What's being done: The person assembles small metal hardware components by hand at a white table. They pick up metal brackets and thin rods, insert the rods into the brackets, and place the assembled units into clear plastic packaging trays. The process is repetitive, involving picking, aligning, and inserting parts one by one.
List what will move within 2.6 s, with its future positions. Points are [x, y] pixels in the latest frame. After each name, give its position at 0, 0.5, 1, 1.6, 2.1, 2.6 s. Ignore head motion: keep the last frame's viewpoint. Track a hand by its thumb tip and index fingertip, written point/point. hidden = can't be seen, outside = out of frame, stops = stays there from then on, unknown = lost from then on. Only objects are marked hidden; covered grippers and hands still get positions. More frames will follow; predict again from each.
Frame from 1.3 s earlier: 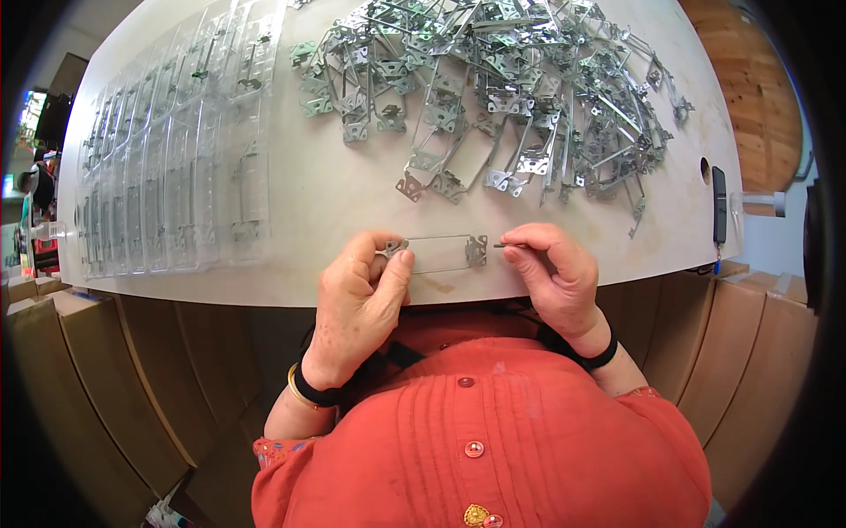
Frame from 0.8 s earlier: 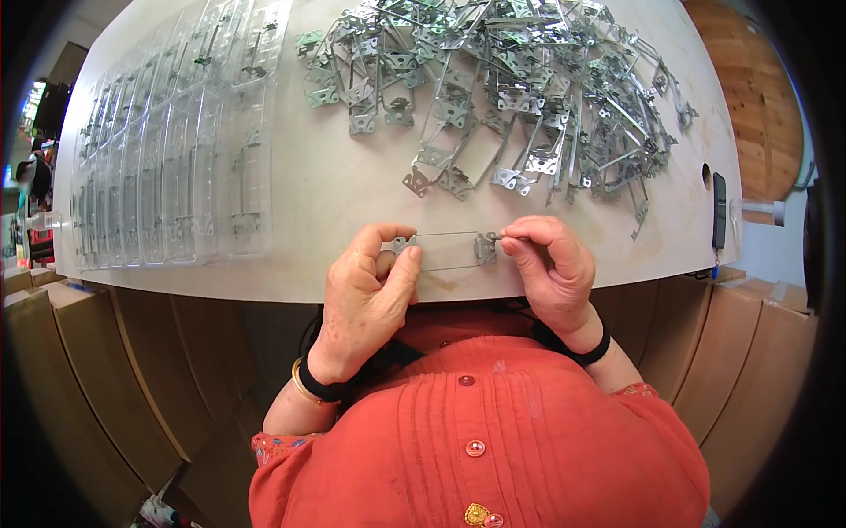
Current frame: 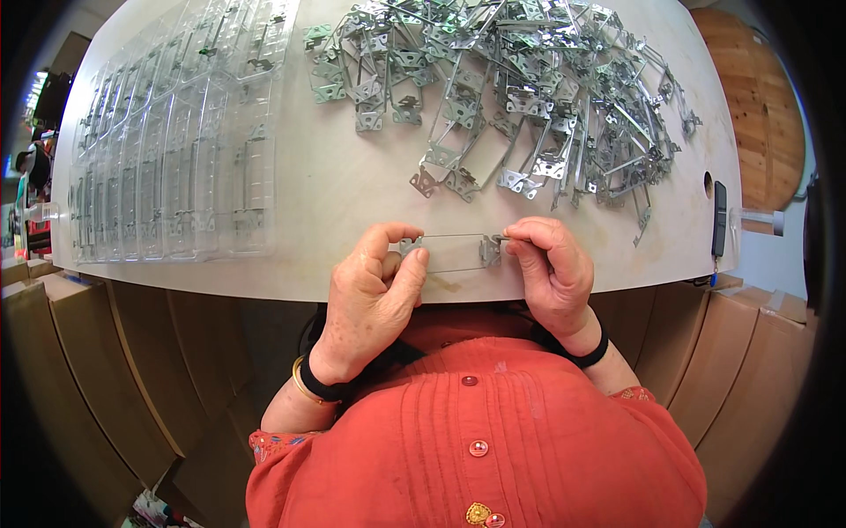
right hand: [513, 242]/[517, 231] [510, 242]/[517, 233] [502, 248]/[517, 239] stops

